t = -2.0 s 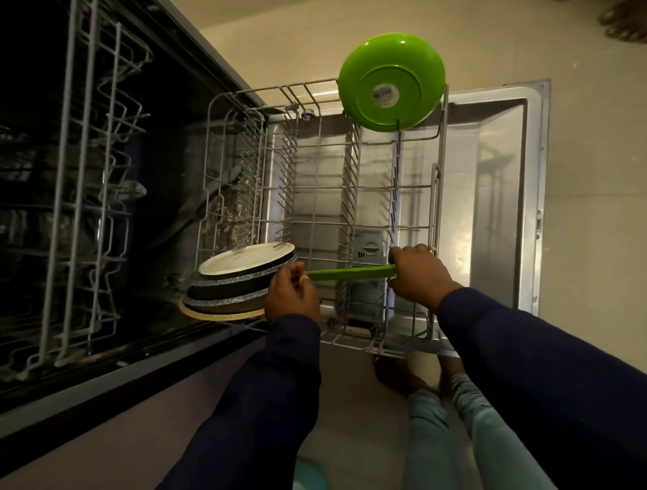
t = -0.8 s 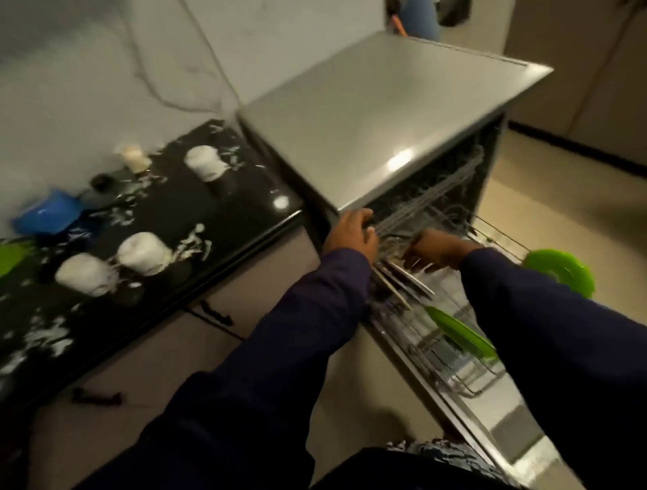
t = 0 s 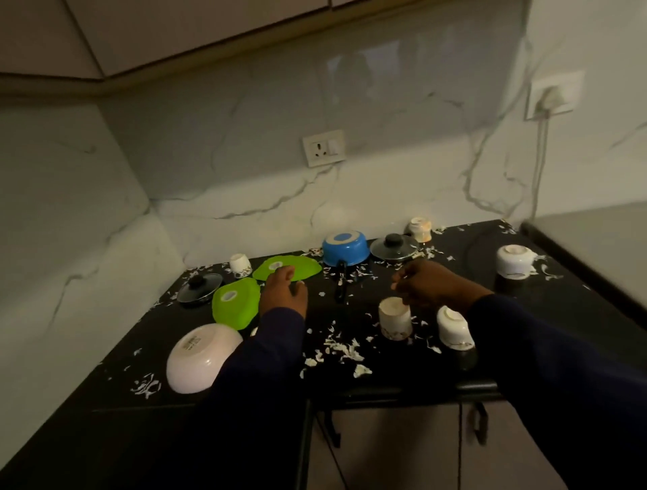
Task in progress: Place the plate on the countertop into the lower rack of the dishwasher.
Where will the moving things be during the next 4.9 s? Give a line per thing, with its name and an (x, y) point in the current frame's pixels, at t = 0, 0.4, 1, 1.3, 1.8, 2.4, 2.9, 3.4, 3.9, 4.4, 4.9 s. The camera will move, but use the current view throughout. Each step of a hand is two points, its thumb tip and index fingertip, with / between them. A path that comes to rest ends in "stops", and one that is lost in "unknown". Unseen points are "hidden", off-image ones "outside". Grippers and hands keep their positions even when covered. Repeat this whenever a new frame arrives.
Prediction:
green leaf-shaped plate: (288, 268) (288, 268) (288, 268) (288, 268) (288, 271) (282, 265) (284, 242) (303, 238) (347, 310) (537, 406) outside
left hand: (300, 283)/(293, 268) (257, 259)/(251, 252) (245, 256)/(241, 250) (238, 259)/(234, 252) (239, 260)/(238, 254) (237, 257)/(237, 254) (220, 240)/(219, 240) (221, 227)/(220, 223) (271, 254)/(272, 245) (548, 296)/(543, 285) outside
right hand: (393, 286)/(394, 288) (328, 267)/(326, 268) (295, 263)/(301, 266) (294, 260)/(301, 264) (283, 266)/(277, 259) (285, 270)/(291, 278) (286, 222)/(275, 210) (311, 214)/(306, 213) (378, 272)/(369, 266) outside outside

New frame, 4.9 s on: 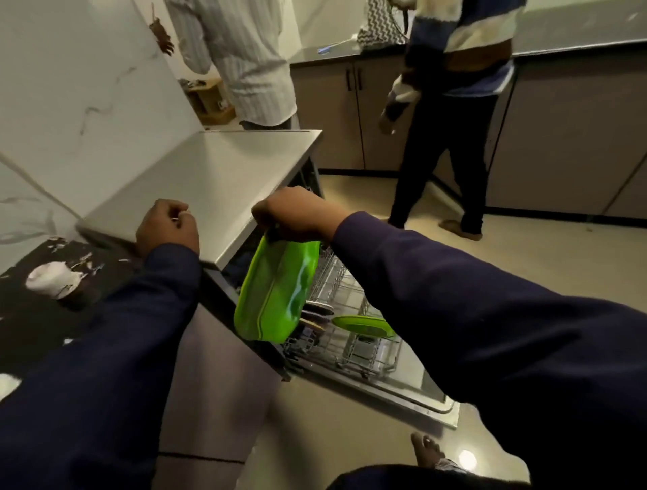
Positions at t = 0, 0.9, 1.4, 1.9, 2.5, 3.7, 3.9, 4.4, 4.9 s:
green leaf-shaped plate: (277, 283) (359, 273) (348, 311) (357, 326) stops
left hand: (180, 213)/(183, 208) (302, 256)/(300, 259) (318, 284)/(319, 283) (320, 300)/(321, 301) stops
right hand: (269, 235)/(264, 221) (346, 273)/(332, 269) (339, 322)/(326, 319) (336, 334)/(325, 332) (359, 330)/(349, 317) (362, 328)/(351, 319) stops

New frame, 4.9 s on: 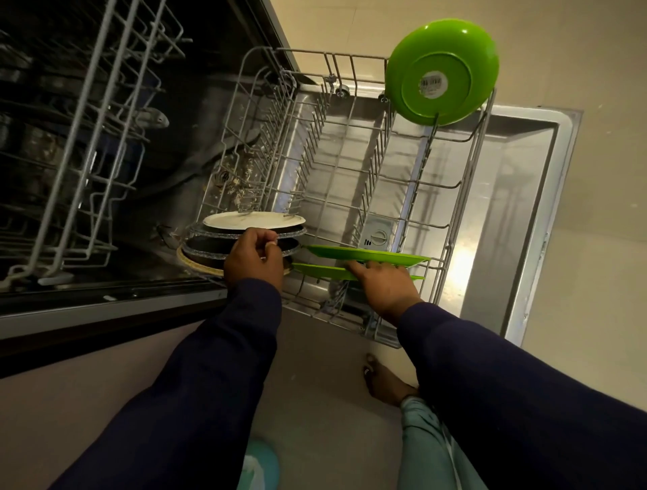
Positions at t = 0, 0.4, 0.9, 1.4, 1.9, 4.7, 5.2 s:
left hand: (269, 244)/(274, 238) (255, 240)/(252, 223) outside unknown
right hand: (364, 273)/(345, 255) (372, 285)/(361, 261) (227, 209)/(228, 166) unknown

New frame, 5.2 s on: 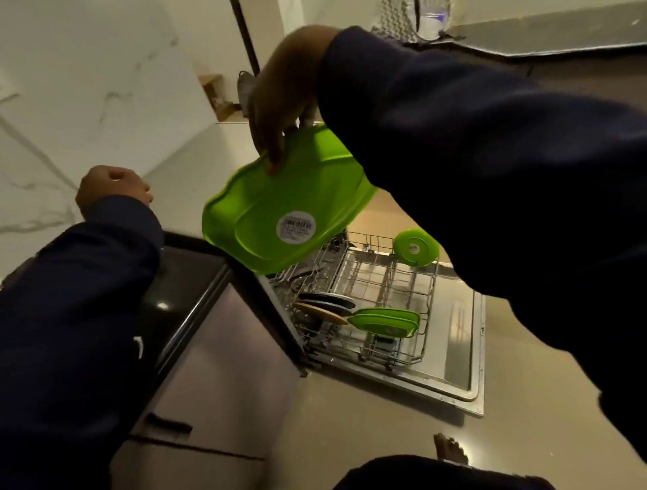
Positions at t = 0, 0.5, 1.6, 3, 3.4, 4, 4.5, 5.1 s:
green leaf-shaped plate: hidden (448, 179) (405, 264) (392, 330) (388, 333) (383, 314) (383, 318) (375, 326)
left hand: (122, 174)/(138, 174) (312, 160)/(324, 159) (335, 237)/(341, 236) (329, 288)/(335, 284) (333, 294)/(336, 292) (341, 289)/(346, 285) (348, 289)/(353, 284) (347, 290)/(352, 287)

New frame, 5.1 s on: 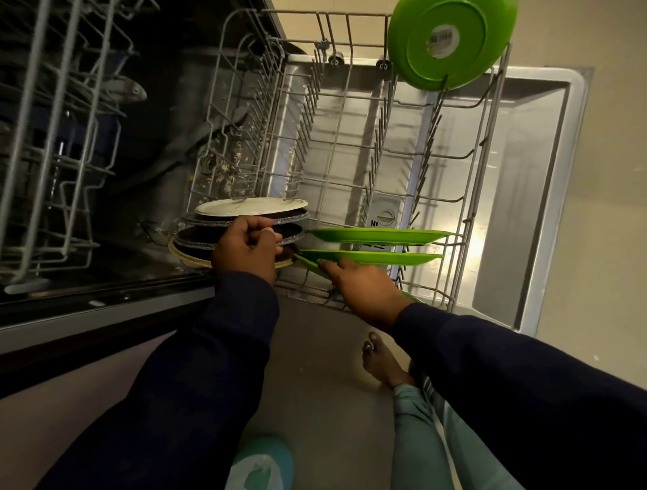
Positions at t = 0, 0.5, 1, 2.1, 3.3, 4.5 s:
green leaf-shaped plate: (349, 280) (348, 284) (350, 289) (366, 281) (366, 287) (366, 287)
left hand: (265, 225)/(275, 220) (253, 235)/(260, 229) (244, 232)/(252, 226) (253, 219)/(255, 212) unknown
right hand: (339, 274)/(317, 248) (344, 280)/(315, 253) (319, 278)/(282, 256) (338, 280)/(334, 262) unknown

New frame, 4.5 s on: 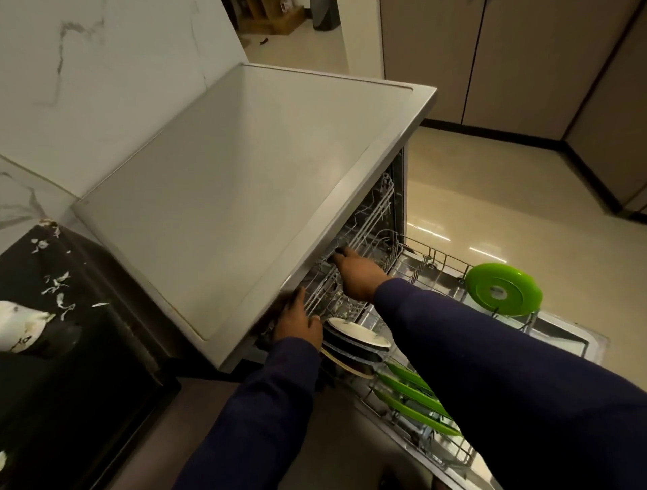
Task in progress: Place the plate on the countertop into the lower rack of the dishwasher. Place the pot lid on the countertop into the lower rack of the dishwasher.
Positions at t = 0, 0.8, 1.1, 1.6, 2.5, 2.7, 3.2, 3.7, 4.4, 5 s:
glass pot lid with black knob: hidden outside outside outside outside outside outside outside (477, 406) (499, 345)
left hand: (315, 315)/(300, 283) (298, 327)/(291, 289) (157, 357)/(149, 305) outside outside outside outside outside (229, 441)/(239, 397) (436, 314)/(438, 306)
right hand: (349, 277)/(330, 253) (331, 300)/(320, 286) (247, 315)/(241, 311) outside outside outside outside outside (445, 468)/(527, 422) (486, 342)/(515, 347)

